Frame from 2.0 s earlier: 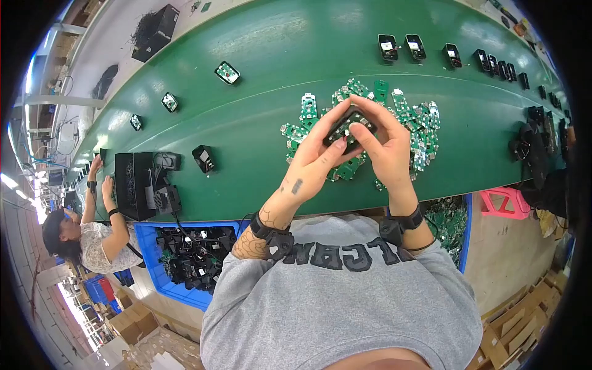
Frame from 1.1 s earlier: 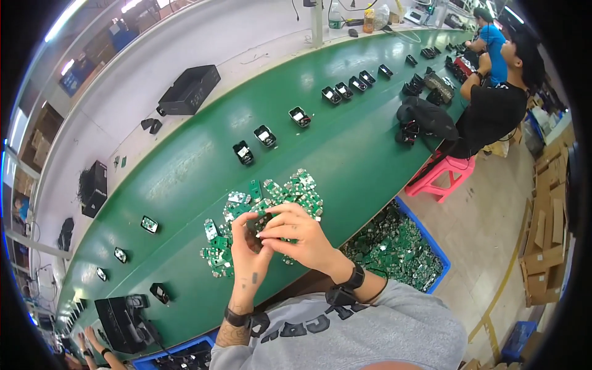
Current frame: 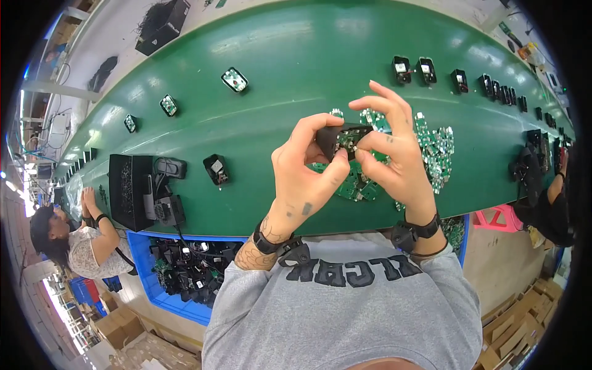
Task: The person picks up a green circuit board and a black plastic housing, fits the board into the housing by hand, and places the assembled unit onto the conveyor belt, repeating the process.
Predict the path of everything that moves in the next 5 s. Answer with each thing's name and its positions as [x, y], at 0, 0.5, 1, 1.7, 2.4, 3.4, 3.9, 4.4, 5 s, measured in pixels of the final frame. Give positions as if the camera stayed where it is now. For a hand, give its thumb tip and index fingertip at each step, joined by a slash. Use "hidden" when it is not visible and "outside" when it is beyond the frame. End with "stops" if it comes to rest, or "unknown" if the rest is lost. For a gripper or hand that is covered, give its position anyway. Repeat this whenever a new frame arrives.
black housing with circuit board: [342, 141] [363, 192] [350, 182] [349, 168] [357, 164] [371, 157] [378, 130] [206, 88] [187, 110]
green circuit board: hidden hidden hidden hidden hidden hidden hidden [410, 105] [380, 131]
left hand: [339, 152]/[335, 120] [349, 177]/[347, 147] [344, 171]/[343, 143] [352, 171]/[347, 141] [342, 155]/[341, 142] [347, 152]/[340, 129] [329, 130]/[353, 111] [223, 85]/[207, 79] [250, 177]/[239, 160]
right hand: [362, 156]/[368, 152] [374, 183]/[374, 183] [368, 176]/[368, 174] [369, 171]/[372, 171] [373, 159]/[365, 146] [359, 163]/[358, 156] [375, 164]/[353, 140] [407, 106]/[417, 106] [384, 131]/[383, 118]

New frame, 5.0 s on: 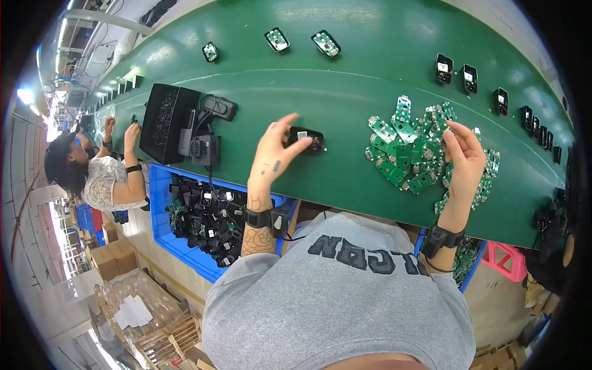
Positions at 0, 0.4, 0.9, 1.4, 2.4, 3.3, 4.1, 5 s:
black plastic housing: [306, 141] [328, 143] [384, 145] [387, 148] [390, 154] [392, 170] [400, 180] [412, 189]
green circuit board: [442, 132] [392, 170] [393, 177] [399, 176] [407, 170] [420, 173] [411, 173] [411, 187]
left hand: [303, 137]/[295, 118] [326, 134]/[333, 122] [390, 141]/[397, 145] [395, 143]/[399, 148] [398, 147]/[403, 148] [408, 171]/[406, 163] [395, 195]/[407, 149] [412, 213]/[424, 138]
right hand: [446, 134]/[448, 122] [399, 164]/[397, 152] [403, 168]/[402, 155] [406, 166]/[406, 150] [418, 157]/[420, 141] [430, 155]/[430, 140] [418, 161]/[416, 146] [418, 176]/[422, 162]

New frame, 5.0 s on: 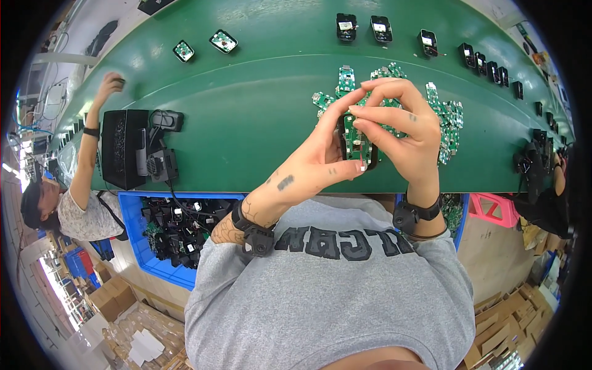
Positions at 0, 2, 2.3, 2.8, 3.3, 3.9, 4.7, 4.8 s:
black plastic housing: [357, 142] [255, 104] [270, 96] [329, 92] [340, 103] [330, 102] [341, 114] [340, 112]
green circuit board: [356, 141] [271, 99] [288, 95] [331, 97] [340, 109] [343, 109] hidden hidden
left hand: [364, 167]/[359, 91] [277, 112]/[256, 82] [280, 104]/[261, 60] [329, 103]/[324, 64] [336, 107]/[324, 80] [332, 113]/[319, 82] [345, 126]/[334, 94] [341, 124]/[335, 93]

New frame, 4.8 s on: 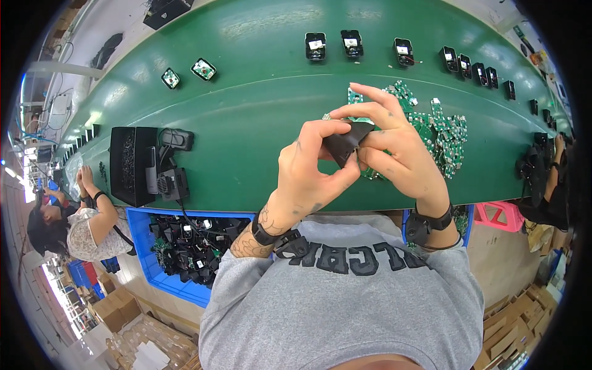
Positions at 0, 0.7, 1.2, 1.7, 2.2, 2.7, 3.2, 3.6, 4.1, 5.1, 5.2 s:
black plastic housing: [347, 142] [263, 174] [249, 215] [304, 133] [333, 109] [365, 130] [240, 57] [246, 46] stops
green circuit board: hidden hidden [298, 180] [325, 128] [340, 114] [308, 86] [274, 61] [248, 44] stops
black plastic housing: [315, 47] [315, 47] [315, 47] [315, 47] [315, 47] [315, 47] [315, 47] [313, 51] [420, 117] [419, 144] [419, 142]
green circuit board: hidden hidden hidden hidden hidden hidden hidden [407, 91] [417, 110] [413, 158] [415, 158]
left hand: [348, 152]/[342, 123] [349, 144]/[337, 121] [318, 154]/[331, 157] [327, 137]/[319, 113] [331, 123]/[316, 98] [340, 140]/[340, 113] [229, 51]/[230, 43] [296, 58]/[293, 44] [346, 97]/[367, 79] [378, 137]/[380, 116] [378, 138]/[382, 117]
right hand: [368, 158]/[371, 162] [362, 135]/[361, 129] [352, 168]/[337, 163] [349, 134]/[351, 126] [348, 127]/[346, 116] [358, 133]/[376, 116] [428, 105]/[428, 107] [407, 95]/[410, 81] [413, 118]/[418, 84] [420, 138]/[420, 129] [420, 140]/[421, 129]

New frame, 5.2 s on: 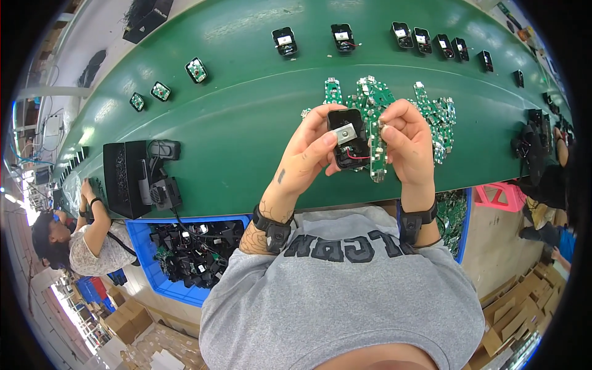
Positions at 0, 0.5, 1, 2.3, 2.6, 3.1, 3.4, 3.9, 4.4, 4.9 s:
black plastic housing: [349, 139] [350, 137] [353, 132] [365, 125] [368, 125] [362, 94] [365, 115] [356, 113] [353, 113] [354, 125]
green circuit board: [377, 148] [372, 146] [356, 132] [365, 123] [368, 122] [362, 94] [361, 113] [362, 113] [357, 119] [352, 124]
left hand: [333, 132]/[343, 109] [335, 127]/[346, 106] [339, 126]/[351, 103] [363, 138]/[359, 93] [362, 137]/[354, 99] [367, 115]/[344, 79] [358, 128]/[358, 96] [355, 127]/[350, 97] [350, 125]/[349, 99] [337, 122]/[348, 118]
right hand: [381, 129]/[382, 117] [380, 129]/[384, 115] [365, 116]/[367, 104] [362, 126]/[357, 95] [360, 125]/[355, 100] [359, 119]/[359, 102] [382, 107]/[367, 111] [372, 131]/[374, 133] [363, 128]/[362, 127] [367, 141]/[360, 133]

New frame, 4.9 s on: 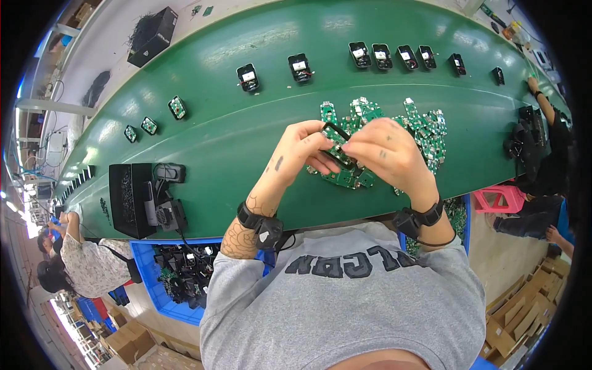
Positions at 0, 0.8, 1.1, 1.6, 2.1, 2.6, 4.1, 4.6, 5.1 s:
black plastic housing: [339, 147] [327, 108] [237, 88] [228, 91] [212, 96] stops
green circuit board: [339, 146] [328, 109] [237, 87] [228, 90] [212, 95] stops
black plastic housing: [247, 78] [247, 78] [247, 78] [247, 78] [299, 101] [345, 108] [363, 120] [385, 131] [385, 135]
green circuit board: hidden hidden hidden [420, 97] [376, 112] [363, 134] [357, 123] [379, 132] [379, 137]
left hand: [328, 144]/[339, 139] [324, 122]/[305, 97] [231, 95]/[222, 82] [233, 75]/[224, 73] [289, 97]/[294, 82] [333, 115]/[334, 92] [367, 132]/[344, 90] [385, 143]/[367, 93] [382, 142]/[371, 99]
right hand: [357, 160]/[349, 153] [338, 149]/[332, 116] [414, 99]/[417, 88] [423, 94]/[426, 82] [394, 115]/[387, 99] [366, 157]/[378, 128] [378, 145]/[375, 131] [389, 121]/[376, 104] [388, 129]/[385, 104]

